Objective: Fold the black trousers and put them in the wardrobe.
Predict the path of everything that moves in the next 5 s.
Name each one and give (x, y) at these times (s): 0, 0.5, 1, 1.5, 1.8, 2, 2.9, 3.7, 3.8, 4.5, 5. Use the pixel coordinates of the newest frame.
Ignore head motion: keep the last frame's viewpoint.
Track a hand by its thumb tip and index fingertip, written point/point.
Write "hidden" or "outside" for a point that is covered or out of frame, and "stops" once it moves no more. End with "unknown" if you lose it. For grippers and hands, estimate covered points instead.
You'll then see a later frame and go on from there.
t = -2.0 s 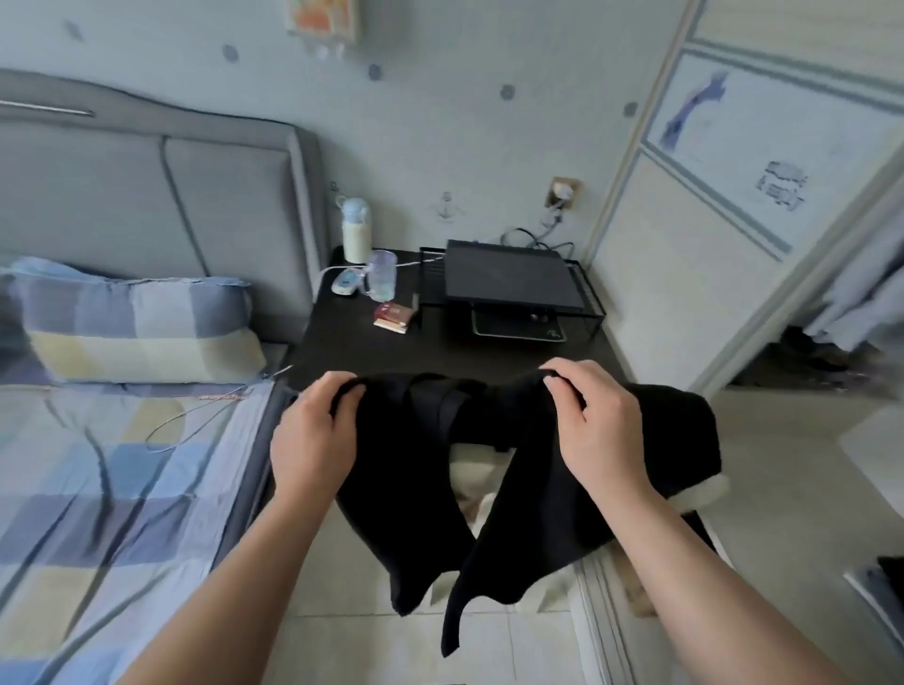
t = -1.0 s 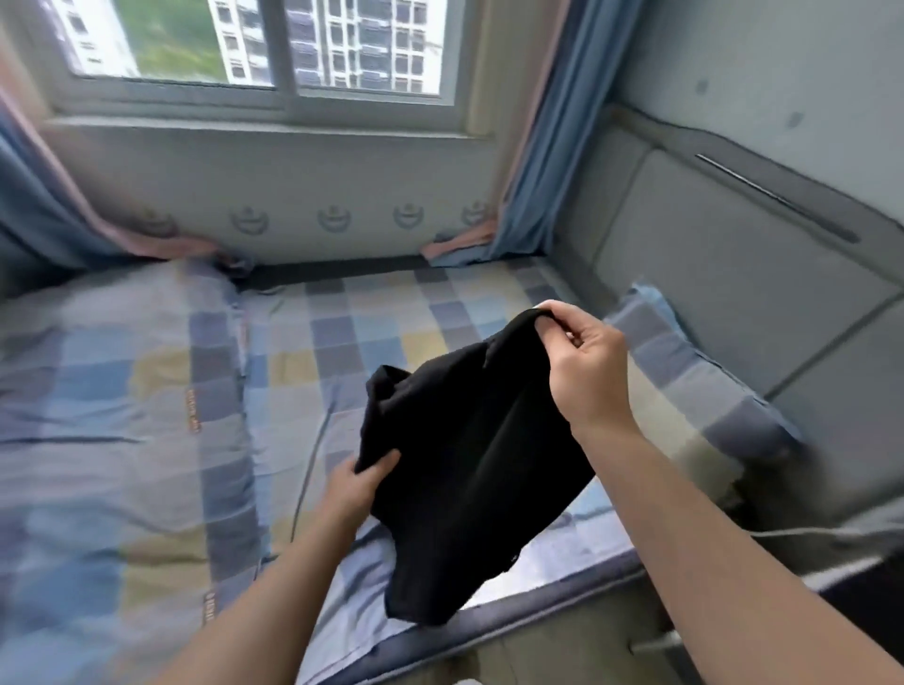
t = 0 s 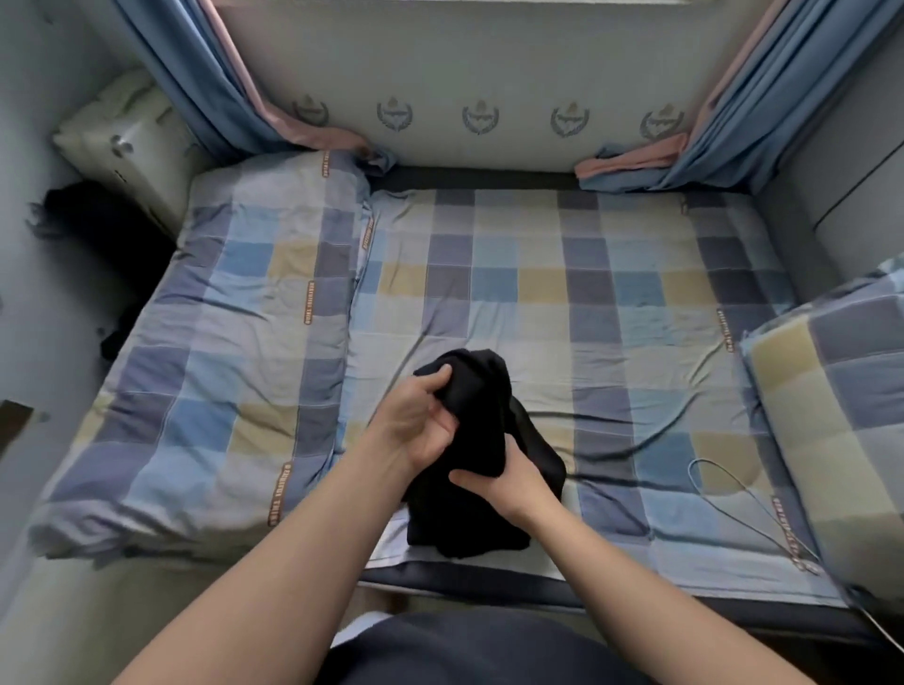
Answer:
black trousers: (477, 445) (507, 413) (438, 409) (378, 408) (379, 401) (397, 380) (408, 403) (442, 394) (442, 395) (407, 389) (414, 402)
left hand: (451, 376)/(470, 369) (398, 327)/(397, 314) (447, 419)/(428, 355) (379, 300)/(390, 277) (392, 290)/(400, 272) (384, 291)/(393, 283) (404, 293)/(415, 301) (442, 398)/(443, 383) (432, 381)/(441, 382) (405, 295)/(415, 298) (420, 332)/(424, 313)
right hand: (449, 473)/(479, 439) (547, 395)/(550, 409) (464, 317)/(449, 316) (378, 325)/(387, 303) (397, 337)/(396, 337) (420, 299)/(422, 295) (408, 421)/(417, 386) (471, 236)/(458, 253) (471, 244)/(458, 246) (396, 406)/(427, 389) (468, 319)/(465, 324)

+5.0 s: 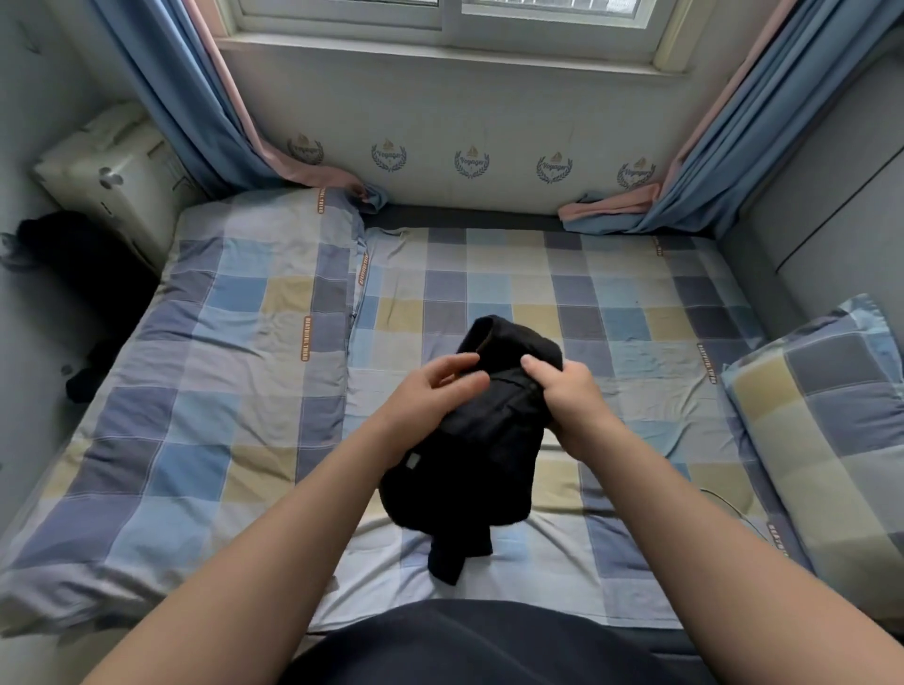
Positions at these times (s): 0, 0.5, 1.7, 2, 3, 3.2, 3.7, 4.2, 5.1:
black trousers: (473, 445) (472, 436) (477, 429) (478, 394) outside outside hidden hidden outside
left hand: (490, 376)/(481, 356) (457, 357)/(467, 385) (309, 390)/(310, 367) (297, 318)/(306, 301) outside outside unknown
right hand: (521, 361)/(514, 365) (501, 368)/(504, 367) (662, 389)/(645, 365) (658, 324)/(631, 317) outside outside unknown

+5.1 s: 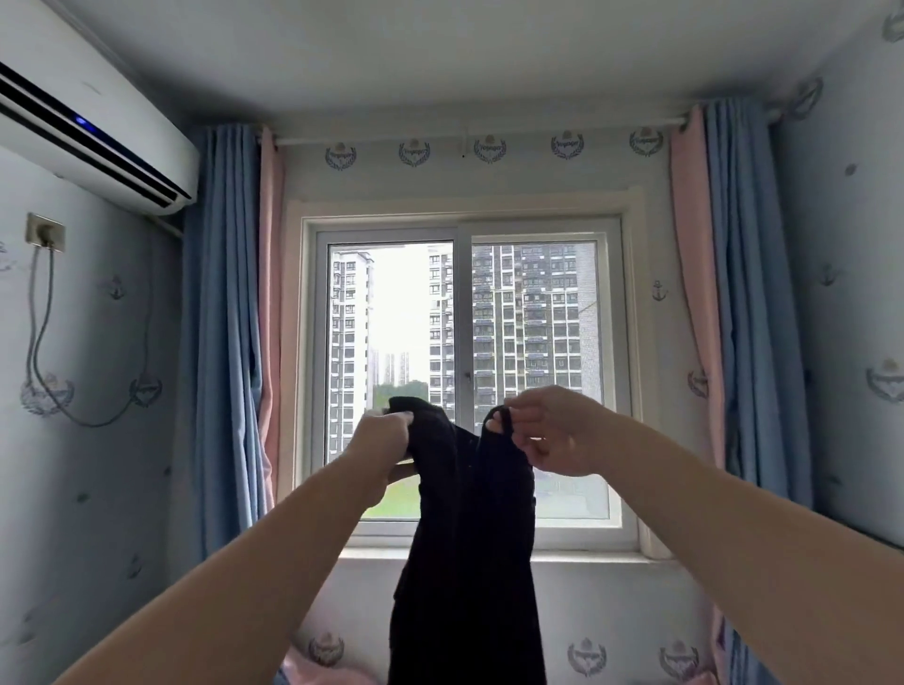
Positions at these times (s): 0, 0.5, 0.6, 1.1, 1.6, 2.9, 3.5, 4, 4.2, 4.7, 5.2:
black trousers: (469, 558) (502, 568) (507, 566) (482, 575) (418, 604) outside outside outside stops
left hand: (409, 420)/(418, 416) (482, 446)/(479, 424) (470, 442)/(471, 421) (400, 442)/(408, 423) (313, 410)/(318, 399) outside outside outside outside outside unknown
right hand: (501, 410)/(491, 423) (468, 376)/(455, 401) (506, 368)/(495, 375) (513, 487)/(516, 489) (475, 413)/(475, 421) outside outside outside outside outside unknown

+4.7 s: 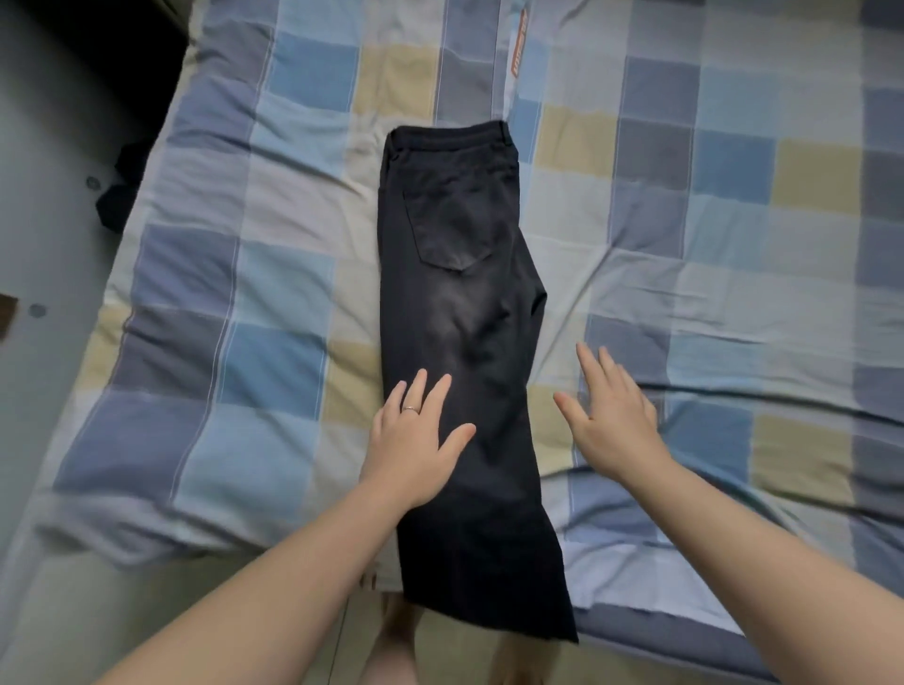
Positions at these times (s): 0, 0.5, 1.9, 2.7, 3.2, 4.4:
black trousers: (463, 374) (463, 374) (484, 446) (487, 471) (470, 542) outside
left hand: (466, 420)/(443, 372) (451, 667)/(416, 610) (473, 639)/(445, 623) outside/(466, 668) outside outside
right hand: (560, 390)/(583, 343) (584, 612)/(601, 558) (581, 617)/(590, 625) outside outside outside

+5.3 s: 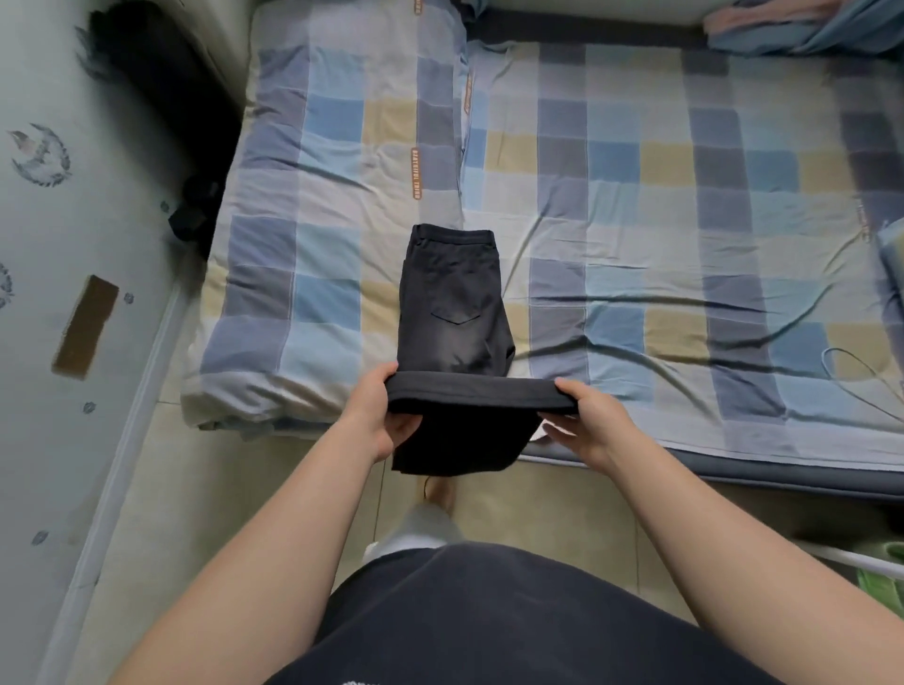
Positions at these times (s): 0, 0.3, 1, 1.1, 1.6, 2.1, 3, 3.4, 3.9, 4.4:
black trousers: (455, 360) (444, 294) (454, 295) (455, 302) (455, 302) (453, 310) (468, 335) (473, 295) (474, 304) (469, 307)
left hand: (401, 364)/(414, 378) (403, 264)/(411, 275) (415, 212)/(429, 228) (420, 222)/(433, 239) (429, 338)/(405, 332) (428, 382)/(412, 381) (430, 405)/(426, 416) (429, 318)/(431, 329) (447, 278)/(446, 282) (459, 324)/(428, 286)
right hand: (553, 387)/(551, 393) (530, 280)/(528, 284) (498, 230)/(495, 235) (493, 238)/(493, 245) (498, 352)/(519, 352) (477, 398)/(485, 407) (519, 413)/(523, 428) (533, 324)/(530, 336) (504, 291)/(502, 296) (486, 331)/(497, 310)

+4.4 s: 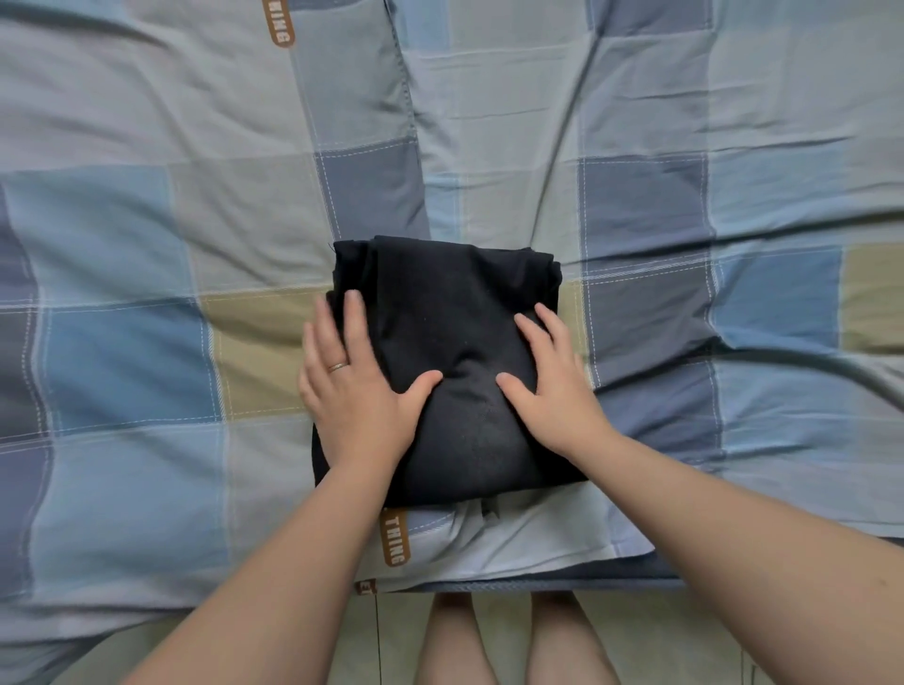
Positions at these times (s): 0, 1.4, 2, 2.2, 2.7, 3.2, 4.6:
left hand: (437, 371)/(347, 300) outside/(621, 676) unknown
right hand: (501, 373)/(519, 313) outside unknown

